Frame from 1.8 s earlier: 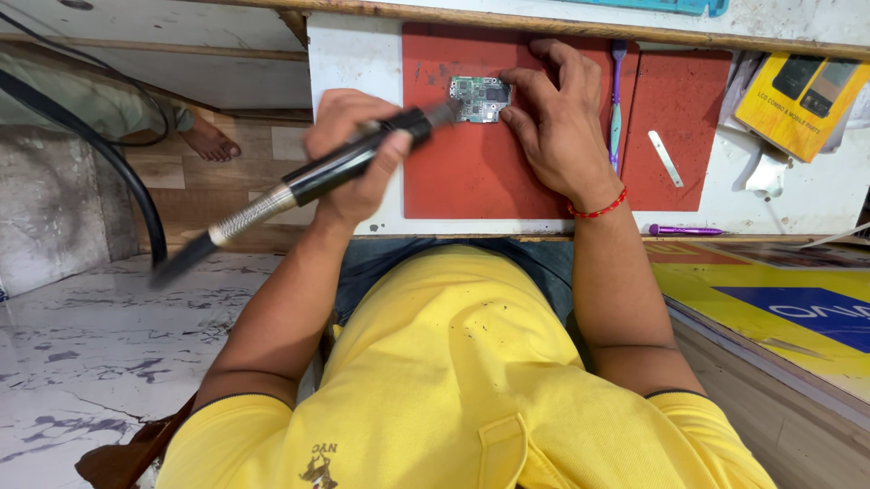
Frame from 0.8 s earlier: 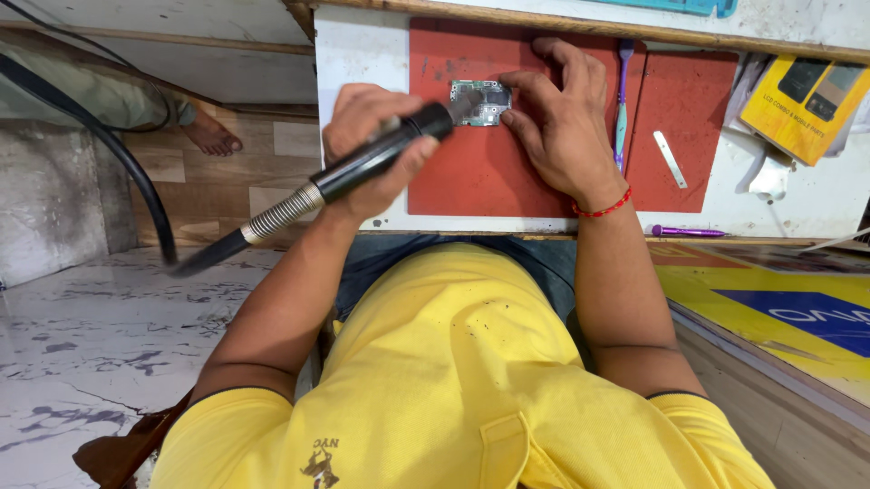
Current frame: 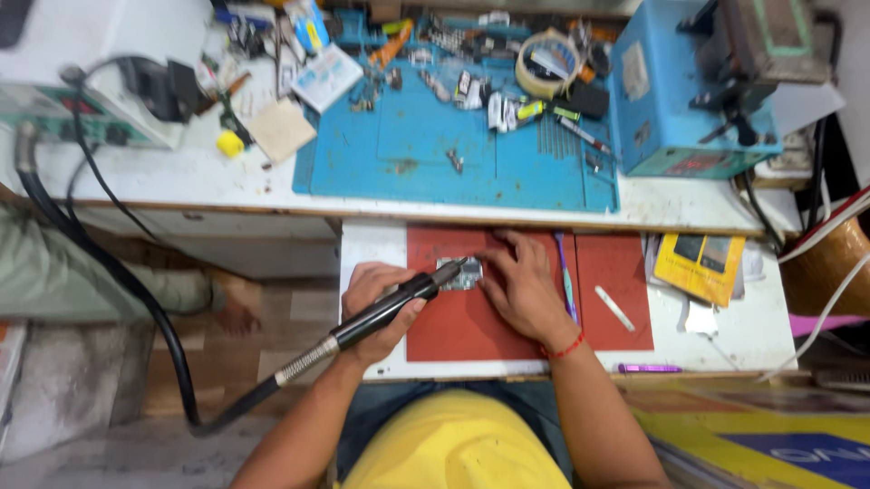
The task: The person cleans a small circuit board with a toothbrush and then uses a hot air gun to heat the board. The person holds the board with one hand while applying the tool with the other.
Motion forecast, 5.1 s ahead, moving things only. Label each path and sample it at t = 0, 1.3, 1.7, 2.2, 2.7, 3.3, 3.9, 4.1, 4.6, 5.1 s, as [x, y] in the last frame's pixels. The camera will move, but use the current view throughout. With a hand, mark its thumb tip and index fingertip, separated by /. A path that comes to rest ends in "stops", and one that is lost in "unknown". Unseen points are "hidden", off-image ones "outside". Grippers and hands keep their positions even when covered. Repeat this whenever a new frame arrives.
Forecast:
black hot air gun: [377, 315] [374, 314] [378, 323] [385, 328] [377, 323] [370, 320] [371, 323] [369, 309] [373, 318] [390, 328]
left hand: [426, 306]/[414, 281] [428, 310]/[414, 288] [423, 307]/[412, 287] [430, 312]/[419, 291] [425, 313]/[415, 293] [422, 311]/[414, 292] [414, 308]/[407, 294] [418, 302]/[407, 282] [425, 314]/[416, 294] [435, 323]/[424, 299]

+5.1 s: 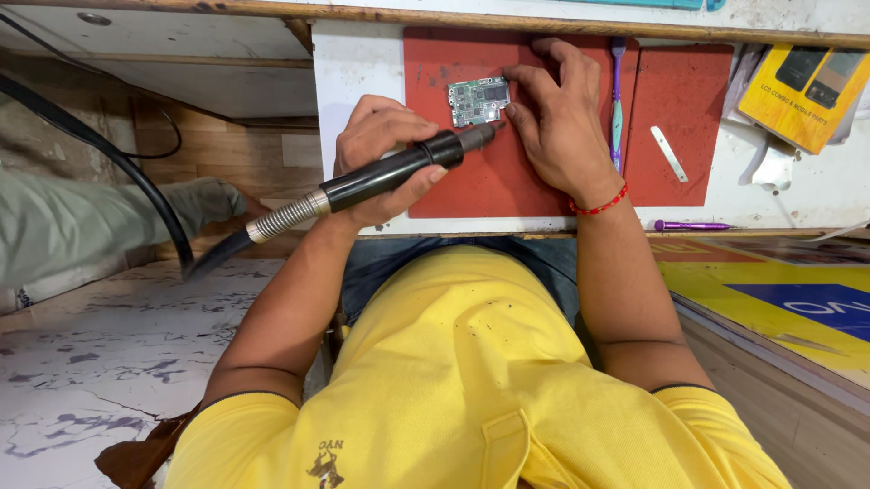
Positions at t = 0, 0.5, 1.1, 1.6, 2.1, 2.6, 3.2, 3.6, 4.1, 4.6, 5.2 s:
black hot air gun: [385, 173] [376, 173] [379, 172] [370, 174] [369, 167] [375, 165] [370, 157] [383, 170] [359, 161] [362, 155] [379, 168]
left hand: [440, 166]/[426, 135] [437, 164]/[426, 135] [438, 157]/[422, 128] [430, 163]/[423, 141] [424, 147]/[410, 123] [431, 149]/[414, 123] [432, 148]/[417, 121] [435, 153]/[420, 122] [413, 141]/[395, 116] [423, 145]/[408, 120] [435, 156]/[422, 127]

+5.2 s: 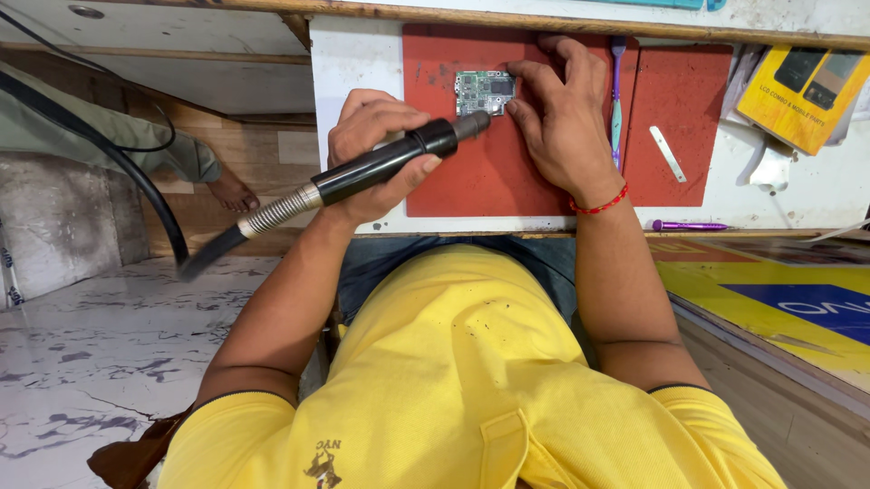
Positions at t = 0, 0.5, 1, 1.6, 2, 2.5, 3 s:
black hot air gun: [377, 166] [356, 148] [353, 147] [382, 171] [359, 157] [363, 166] [368, 169]
left hand: [433, 155]/[419, 125] [422, 142]/[407, 116] [420, 141]/[403, 112] [436, 157]/[422, 124] [418, 141]/[401, 116] [422, 144]/[408, 121] [417, 148]/[403, 123]
right hand: [510, 105]/[513, 67] [510, 106]/[511, 69] [507, 110]/[509, 73] [504, 118]/[502, 83] [508, 110]/[510, 72] stops

